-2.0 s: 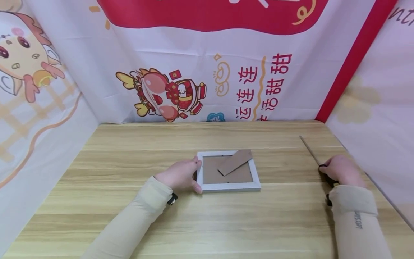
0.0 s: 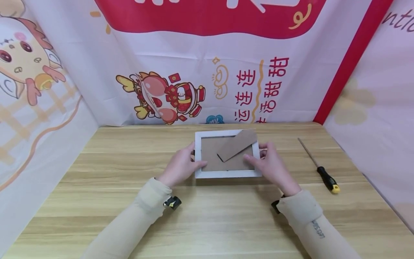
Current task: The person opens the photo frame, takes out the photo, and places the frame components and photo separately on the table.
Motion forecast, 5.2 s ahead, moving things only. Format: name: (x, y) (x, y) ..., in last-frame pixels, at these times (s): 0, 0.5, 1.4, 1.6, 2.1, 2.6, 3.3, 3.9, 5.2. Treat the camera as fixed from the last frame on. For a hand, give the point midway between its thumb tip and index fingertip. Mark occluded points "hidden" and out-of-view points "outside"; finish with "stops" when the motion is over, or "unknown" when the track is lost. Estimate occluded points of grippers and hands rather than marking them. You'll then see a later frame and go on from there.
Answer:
gray picture frame: (228, 154) (234, 142) (228, 155) (228, 152) (227, 148) (229, 154) (225, 167) (224, 170) (227, 171)
deer photo: hidden hidden (229, 152) (228, 150) (227, 148) (229, 152) (225, 169) (223, 175) (223, 175)
brown backing board with stand: (227, 153) (233, 149) (239, 186) hidden hidden hidden hidden hidden (240, 194)
clear plastic pane: hidden hidden (229, 152) (228, 150) (227, 148) (229, 152) (225, 169) hidden hidden
left hand: (203, 152) (201, 145) (200, 146) (201, 146) (200, 144) (204, 151) (203, 169) (201, 171) (202, 151)
right hand: (247, 151) (252, 145) (250, 161) (253, 151) (257, 132) (251, 142) (243, 159) (243, 162) (241, 157)

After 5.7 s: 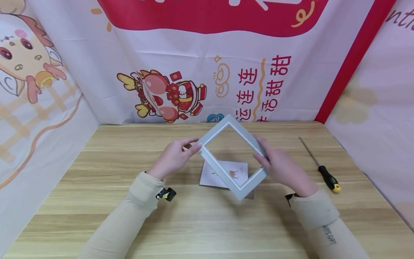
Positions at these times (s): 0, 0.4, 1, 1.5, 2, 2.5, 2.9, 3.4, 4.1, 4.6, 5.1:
gray picture frame: (234, 157) (267, 134) (276, 145) stops
clear plastic pane: hidden hidden hidden hidden hidden hidden hidden (226, 175) (222, 173) (225, 162) (234, 141)
left hand: (198, 142) (198, 150) (205, 163) (205, 166) unknown
right hand: (249, 144) (282, 133) (290, 142) (289, 158) (288, 159) (285, 139) (261, 152) (239, 168) (225, 177) (228, 167) (238, 142)

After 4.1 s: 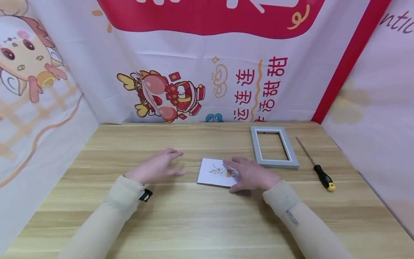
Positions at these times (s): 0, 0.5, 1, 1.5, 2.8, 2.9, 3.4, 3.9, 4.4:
deer photo: (219, 173) (219, 173) (219, 173) (219, 173) (219, 173) (219, 173) (223, 173) (225, 176) (218, 163)
clear plastic pane: (219, 171) (222, 161) (232, 141) (228, 137) (229, 141) (229, 141) hidden hidden hidden
left hand: (181, 163) (179, 168) (189, 178) (191, 184) (192, 181) (194, 179) (205, 171) (207, 172) (201, 157)
right hand: (222, 175) (226, 165) (235, 142) (224, 142) (237, 142) (244, 143) (259, 153) (262, 152) (263, 149)

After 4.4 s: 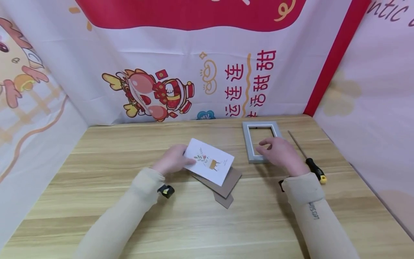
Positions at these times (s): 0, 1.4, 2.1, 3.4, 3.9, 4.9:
deer photo: (208, 161) (183, 140) (180, 144) stops
brown backing board with stand: (221, 182) (221, 182) (221, 182) (203, 173) (208, 175) (210, 170)
left hand: (191, 156) (175, 130) (172, 128) (168, 172) (171, 185) (165, 177)
right hand: (254, 146) (248, 148) (244, 151) (205, 187) (211, 187) (227, 163)

